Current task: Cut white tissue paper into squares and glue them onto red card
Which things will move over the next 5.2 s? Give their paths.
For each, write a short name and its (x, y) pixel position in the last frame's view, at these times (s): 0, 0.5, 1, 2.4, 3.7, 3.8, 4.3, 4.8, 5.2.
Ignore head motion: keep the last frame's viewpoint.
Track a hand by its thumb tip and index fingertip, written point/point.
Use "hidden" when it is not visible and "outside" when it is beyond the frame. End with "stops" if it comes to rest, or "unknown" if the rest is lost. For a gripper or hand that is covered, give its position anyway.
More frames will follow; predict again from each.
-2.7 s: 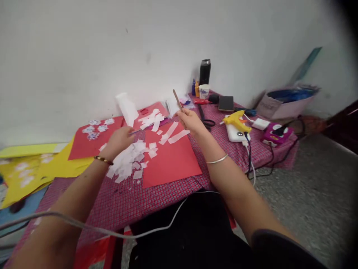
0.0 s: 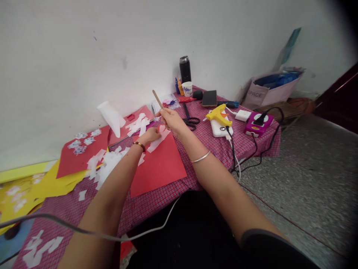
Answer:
thin wooden-handled craft tool: (159, 102) (158, 103) (158, 104) (158, 104) (152, 111) (152, 114) (131, 139) (135, 132) (144, 122)
small bunch of white tissue strips: (159, 138) (159, 139) (160, 138) (141, 126) hidden hidden hidden hidden hidden
long white tissue strip: hidden hidden hidden hidden hidden (131, 125) (133, 152) (123, 147) (122, 153)
left hand: (160, 138)/(159, 137) (162, 137)/(157, 137) (156, 132)/(156, 134) (136, 128)/(137, 131) (132, 128)/(132, 126) (127, 128)/(129, 126) (125, 148)/(124, 150) (108, 146)/(107, 148) (123, 147)/(123, 150)
right hand: (158, 109)/(157, 116) (158, 109)/(158, 117) (157, 111)/(157, 117) (159, 111)/(157, 118) (153, 118)/(157, 122) (151, 122)/(153, 124) (128, 152)/(140, 150) (133, 146)/(139, 146) (137, 128)/(139, 137)

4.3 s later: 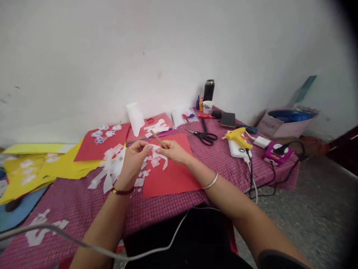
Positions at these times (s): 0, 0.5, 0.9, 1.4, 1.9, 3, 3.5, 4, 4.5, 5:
thin wooden-handled craft tool: (158, 140) (163, 134) (174, 127) (177, 131) (177, 131) (175, 132) stops
long white tissue strip: (158, 152) (150, 145) (150, 150) (157, 160) (152, 165) (151, 164) stops
left hand: (152, 146)/(150, 148) (137, 141)/(136, 142) (152, 145)/(151, 147) (163, 152)/(160, 154) (160, 150)/(161, 151) (157, 148)/(153, 149) stops
right hand: (154, 150)/(162, 152) (158, 146)/(162, 147) (167, 131)/(165, 139) (169, 131)/(168, 138) (169, 131)/(168, 139) (164, 136)/(163, 142) (162, 138)/(163, 143) (162, 137)/(163, 143) (162, 137)/(163, 143) (159, 142)/(160, 144)

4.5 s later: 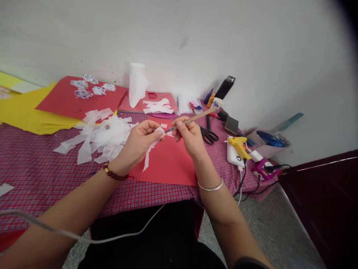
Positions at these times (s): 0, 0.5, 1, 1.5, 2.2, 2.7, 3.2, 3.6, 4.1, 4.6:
thin wooden-handled craft tool: (190, 120) (191, 120) (190, 121) (192, 121) (181, 126) (187, 123) stops
long white tissue strip: (149, 149) (149, 149) (150, 147) (151, 147) (150, 157) (154, 151) stops
right hand: (177, 119)/(172, 126) (171, 123)/(168, 126) (169, 125)/(167, 128) (172, 124)/(168, 126) (166, 128)/(164, 132) (169, 127)/(166, 129) stops

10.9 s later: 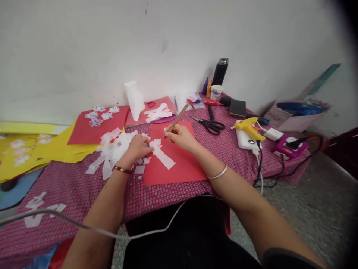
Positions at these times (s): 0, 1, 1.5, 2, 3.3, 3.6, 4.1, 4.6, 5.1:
thin wooden-handled craft tool: (177, 120) (187, 118) (183, 119) stops
long white tissue strip: (162, 155) (156, 153) (153, 154) (153, 154) (157, 152) stops
left hand: (153, 148)/(150, 147) (161, 137)/(157, 137) stops
right hand: (165, 134)/(165, 133) (169, 124)/(167, 126) (165, 129)/(165, 129) (164, 130)/(164, 130) (164, 129)/(164, 129) (164, 130)/(164, 131) stops

